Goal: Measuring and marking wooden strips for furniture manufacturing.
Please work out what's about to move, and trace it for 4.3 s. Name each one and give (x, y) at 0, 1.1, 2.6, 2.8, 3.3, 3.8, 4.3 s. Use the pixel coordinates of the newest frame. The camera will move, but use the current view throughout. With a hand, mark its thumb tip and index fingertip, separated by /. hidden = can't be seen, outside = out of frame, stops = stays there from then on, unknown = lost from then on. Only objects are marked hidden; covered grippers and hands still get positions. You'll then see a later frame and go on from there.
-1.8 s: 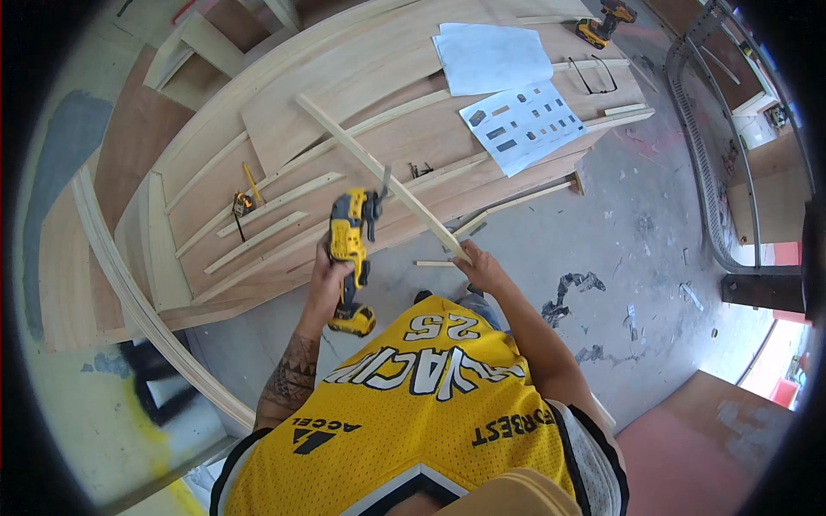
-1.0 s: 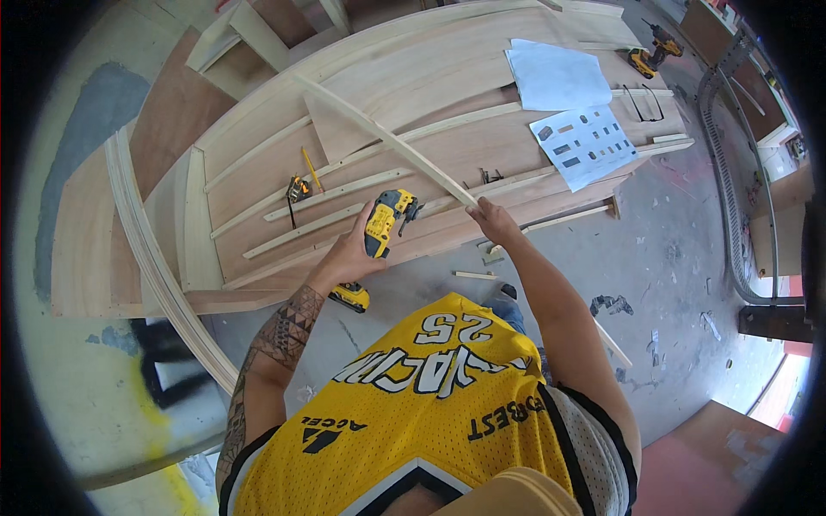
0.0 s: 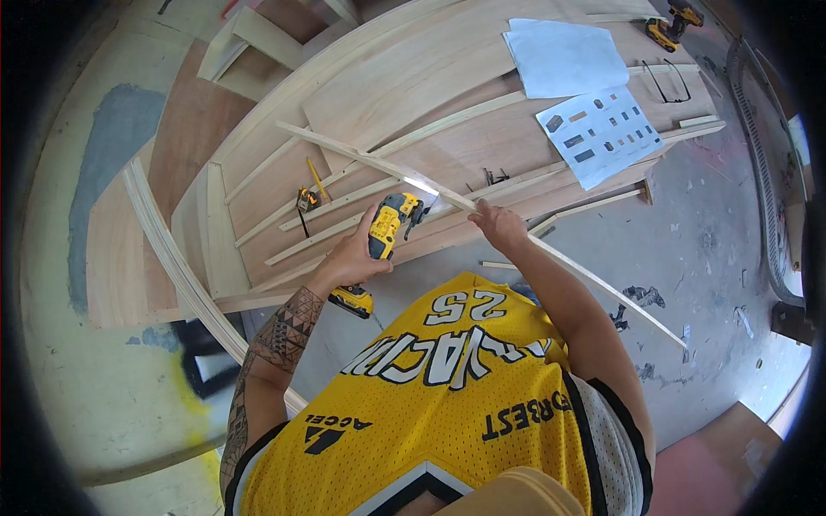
yellow oscillating multi-tool: (379, 245) (384, 248) (388, 242) (390, 243) (390, 241) (389, 231) (395, 184)
long wooden strip: (542, 245) (543, 246) (546, 244) (546, 244) (545, 245) (545, 246) (597, 270)
left hand: (388, 265)/(373, 202) (394, 269)/(374, 207) (399, 267)/(375, 207) (400, 267)/(376, 207) (401, 264)/(375, 205) (400, 253)/(376, 196) (395, 201)/(388, 150)
right hand: (470, 218)/(484, 211) (469, 218)/(482, 211) (471, 218)/(479, 208) (471, 218)/(479, 208) (471, 219)/(478, 208) (469, 218)/(478, 207) (534, 243)/(547, 236)

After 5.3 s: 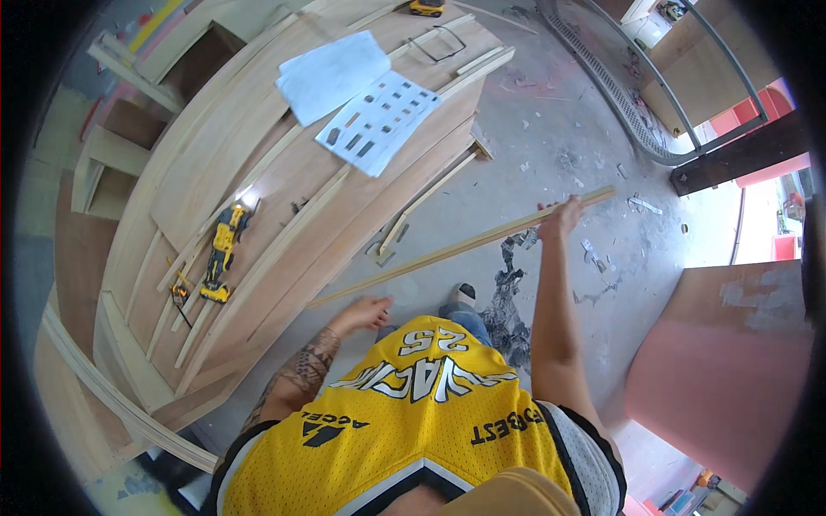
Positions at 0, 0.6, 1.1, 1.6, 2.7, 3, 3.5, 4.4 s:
long wooden strip: (471, 243) (427, 223) (379, 217) (383, 210) (383, 206) (384, 208) (381, 215) (398, 213)
left hand: (388, 298)/(384, 306) (365, 245)/(374, 242) (360, 213)/(365, 211) (379, 196)/(381, 196) (382, 190)/(385, 188) (384, 192)/(385, 194) (382, 196)/(382, 197) (392, 195)/(393, 195)
right hand: (576, 196)/(573, 196) (511, 170)/(512, 180) (491, 281)/(505, 278) (490, 291)/(511, 280) stops

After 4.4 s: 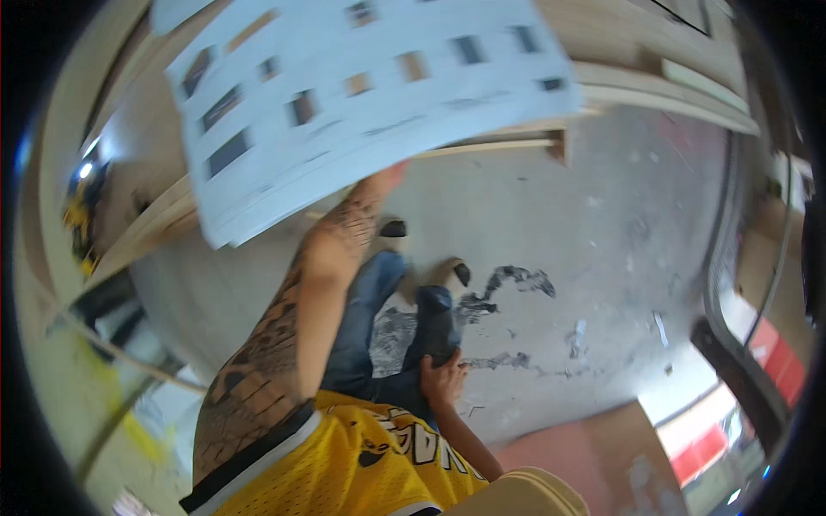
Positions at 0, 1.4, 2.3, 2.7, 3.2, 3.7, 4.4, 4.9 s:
long wooden strip: (394, 157) (293, 173) stops
yellow tape measure: (71, 222) (71, 222) (61, 264) (201, 343) (129, 316) (193, 253) (164, 239) (163, 234)
left hand: (394, 135)/(398, 134) (176, 305)/(173, 301) (73, 254)/(71, 242) (206, 351)/(195, 310) (153, 304)/(154, 301) (204, 251)/(207, 248) (180, 224)/(180, 222) (178, 217)/(178, 214)
right hand: (430, 360)/(464, 353) (476, 333)/(484, 330) (195, 306)/(210, 287) (223, 332)/(232, 317) (418, 288)/(415, 283) (285, 215)/(283, 218) (360, 133)/(358, 136) (363, 125)/(367, 126)

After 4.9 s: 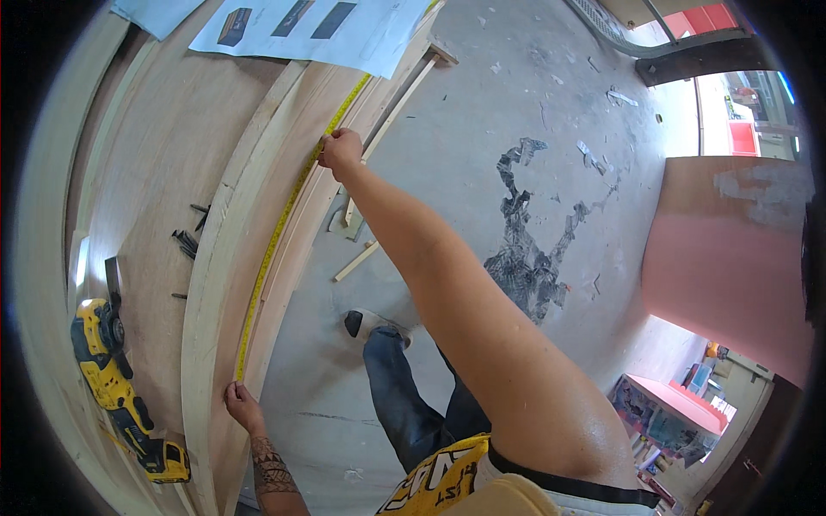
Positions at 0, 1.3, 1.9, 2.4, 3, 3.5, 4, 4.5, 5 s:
yellow tape measure: (236, 392) (253, 401) (256, 395) (255, 391) (255, 385) (254, 387) (240, 388) stops
left hand: (236, 383)/(235, 383) (250, 377)/(237, 378) (252, 376)/(239, 376) (249, 374)/(237, 377) (252, 372)/(238, 375) (251, 370)/(238, 373) (244, 380)/(238, 380) stops
right hand: (323, 136)/(325, 138) (348, 110)/(352, 106) (361, 101)/(355, 102) (358, 98)/(354, 99) (359, 97)/(356, 99) (353, 102)/(353, 104) (330, 133)/(336, 129) (325, 134)/(329, 135) (334, 136)/(336, 136)

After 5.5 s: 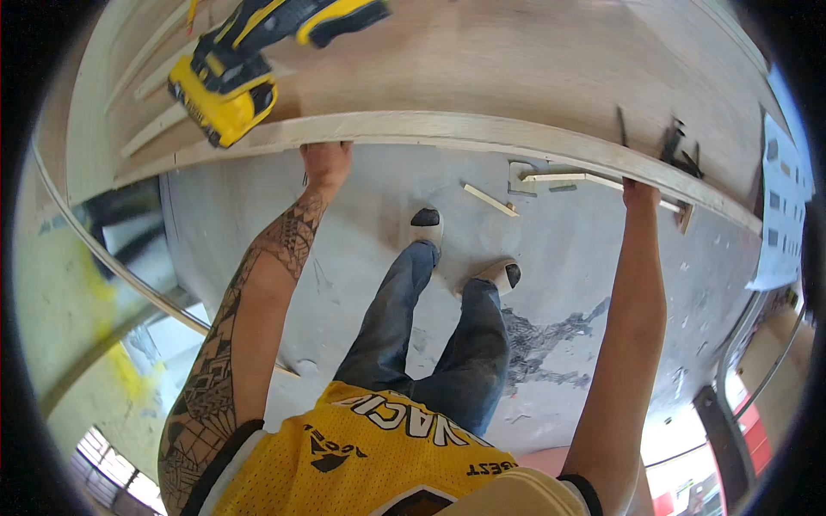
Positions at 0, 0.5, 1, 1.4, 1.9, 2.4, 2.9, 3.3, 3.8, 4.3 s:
yellow tape measure: (328, 151) (343, 144) (346, 142) (351, 136) (347, 140) stops

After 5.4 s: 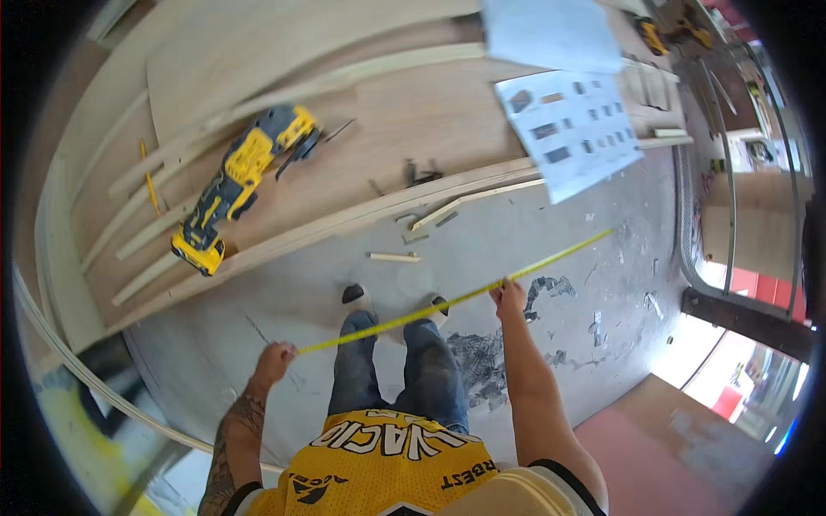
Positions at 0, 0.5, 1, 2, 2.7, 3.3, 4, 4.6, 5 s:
yellow tape measure: (284, 353) (345, 338) (416, 323) (526, 288) (542, 282) (365, 119) (379, 94) (378, 99) (428, 116)
left hand: (295, 350)/(293, 351) (360, 352)/(359, 334) (426, 329)/(429, 314) (528, 291)/(523, 284) (544, 287)/(540, 268) (379, 108)/(345, 105) (398, 93)/(355, 81) (399, 96)/(361, 88) (536, 236)/(526, 212)
right hand: (505, 274)/(505, 279) (581, 324)/(579, 324) (549, 310)/(543, 306) (600, 315)/(594, 316) (598, 295)/(591, 294) (599, 293)/(591, 293) (603, 299)/(596, 299) (606, 307)/(599, 307) (589, 320)/(584, 320)

